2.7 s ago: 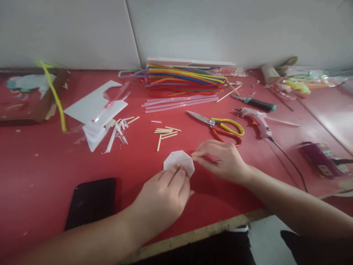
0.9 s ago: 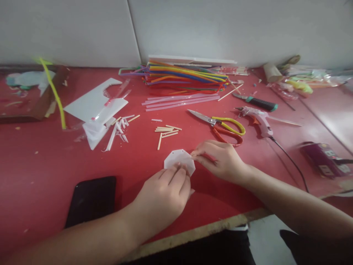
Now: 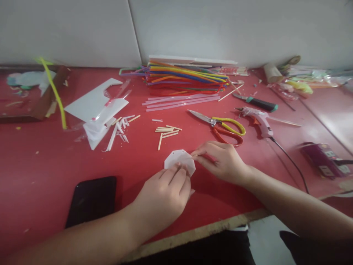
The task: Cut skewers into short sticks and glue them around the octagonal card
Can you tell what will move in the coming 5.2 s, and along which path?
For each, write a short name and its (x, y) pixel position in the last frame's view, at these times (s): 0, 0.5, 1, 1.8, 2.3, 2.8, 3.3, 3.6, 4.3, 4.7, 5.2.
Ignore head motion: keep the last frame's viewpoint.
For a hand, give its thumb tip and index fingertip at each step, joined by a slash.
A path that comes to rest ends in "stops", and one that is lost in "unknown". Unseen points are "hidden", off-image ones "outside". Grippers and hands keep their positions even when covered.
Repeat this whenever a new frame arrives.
white octagonal card: (180, 164) (180, 164) (180, 164) (181, 163) (180, 157) (184, 157) (184, 159) (185, 161) (182, 169) stops
short wooden stick: (195, 155) (195, 155) (200, 152) (202, 141) hidden hidden hidden hidden (199, 145) (196, 152) (197, 154)
left hand: (191, 187)/(190, 172) (191, 187)/(191, 174) (190, 187)/(190, 173) (184, 173)/(179, 149) (191, 178)/(166, 143) (183, 158)/(177, 137) (180, 157)/(177, 137) (179, 160)/(178, 137) (178, 168)/(180, 154) (195, 194)/(193, 182) (198, 196)/(191, 185)
right hand: (196, 157)/(194, 158) (198, 155)/(192, 156) (200, 154)/(196, 153) (201, 140)/(200, 132) (198, 160)/(205, 168) (201, 154)/(208, 164) (201, 156)/(207, 164) (200, 156)/(207, 165) (200, 145)/(196, 136) (198, 155)/(196, 150) (198, 154)/(197, 156)

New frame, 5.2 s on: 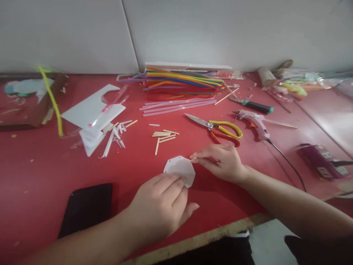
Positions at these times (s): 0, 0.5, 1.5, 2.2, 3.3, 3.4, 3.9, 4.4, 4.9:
left hand: (195, 202)/(189, 190) (196, 202)/(189, 190) (195, 200)/(189, 190) (195, 201)/(190, 191) (192, 196)/(193, 181) (190, 192)/(193, 179) (184, 187)/(192, 180) (184, 189)/(193, 179) (185, 189)/(194, 176)

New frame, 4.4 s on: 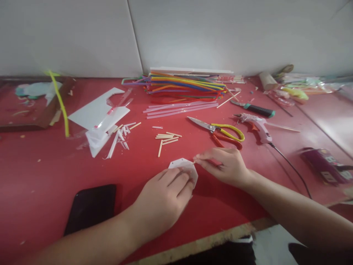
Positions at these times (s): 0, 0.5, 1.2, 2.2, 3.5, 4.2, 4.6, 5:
left hand: (187, 191)/(196, 182) (188, 191)/(197, 179) (202, 222)/(200, 210) (193, 206)/(198, 197) (199, 210)/(198, 198) stops

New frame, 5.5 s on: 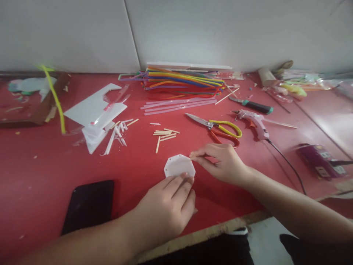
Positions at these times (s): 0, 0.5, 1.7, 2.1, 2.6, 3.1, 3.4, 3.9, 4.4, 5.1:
white octagonal card: (179, 170) (180, 170) (179, 170) (179, 170) (179, 170) (179, 169) (175, 164) stops
short wooden stick: (192, 158) (191, 159) (191, 159) (192, 159) (203, 152) (200, 150) (196, 154) (192, 158) stops
left hand: (197, 205)/(194, 193) (195, 204)/(194, 192) (195, 205)/(194, 193) (196, 204)/(193, 192) (196, 204)/(194, 192) (190, 198)/(195, 186) (191, 195)/(191, 180) stops
right hand: (195, 157)/(192, 159) (197, 159)/(191, 160) (193, 160)/(193, 162) (193, 159)/(191, 160) (204, 153)/(202, 151) (201, 148)/(201, 146) (198, 152)/(195, 153) (193, 158)/(192, 158) stops

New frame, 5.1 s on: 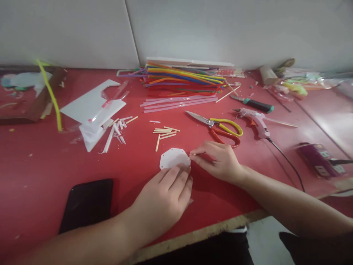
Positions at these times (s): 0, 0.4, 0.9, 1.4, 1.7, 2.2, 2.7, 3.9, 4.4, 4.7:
short wooden stick: (192, 157) (191, 159) (191, 159) (191, 158) (192, 158) (192, 157) (191, 158) (190, 159) (204, 145) (203, 142)
left hand: (191, 194)/(191, 179) (191, 194)/(191, 178) (192, 195)/(192, 180) (192, 196)/(192, 180) (192, 195)/(191, 180) (192, 195)/(192, 180) (192, 195)/(192, 180) (186, 194)/(192, 184) (187, 192)/(191, 183) (185, 189)/(193, 179)
right hand: (193, 157)/(192, 157) (194, 160)/(192, 161) (192, 159)/(194, 161) (194, 157)/(191, 158) (193, 158)/(192, 160) (194, 157)/(191, 160) (193, 157)/(190, 160) (192, 158)/(188, 161) (203, 147)/(201, 145) (202, 142)/(202, 141)

